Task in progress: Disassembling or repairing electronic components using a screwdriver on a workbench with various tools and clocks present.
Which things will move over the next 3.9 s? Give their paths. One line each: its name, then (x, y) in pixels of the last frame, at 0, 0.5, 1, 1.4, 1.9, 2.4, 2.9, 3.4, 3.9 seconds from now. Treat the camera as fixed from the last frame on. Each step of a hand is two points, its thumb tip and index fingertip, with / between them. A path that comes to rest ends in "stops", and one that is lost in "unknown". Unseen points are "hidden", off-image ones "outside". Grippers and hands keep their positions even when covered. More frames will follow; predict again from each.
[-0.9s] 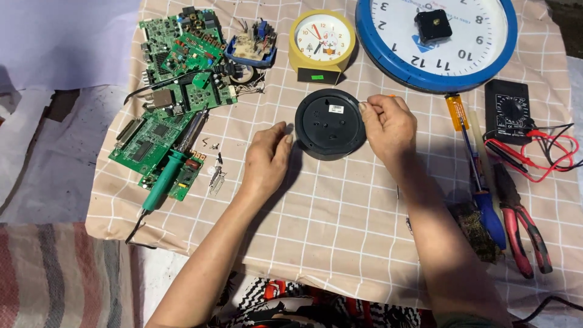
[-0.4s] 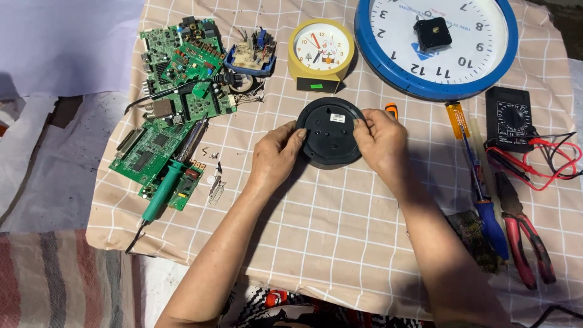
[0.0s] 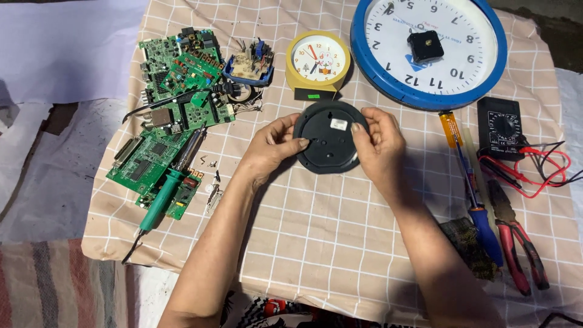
round black clock: (331, 137) (329, 141) (326, 137) (327, 140) (329, 146) (328, 144) (329, 145) (327, 145) (322, 145)
orange and black screwdriver: (386, 120) (386, 120) (389, 147) (402, 143) (449, 159) (379, 129) (413, 109) (375, 127) (356, 141)
right hand: (359, 126)/(363, 112) (353, 133)/(362, 111) (377, 133)/(393, 123) (398, 137)/(414, 108) (436, 142)/(515, 143) (369, 136)/(423, 118) (400, 106)/(468, 93) (364, 129)/(434, 94) (351, 147)/(380, 120)

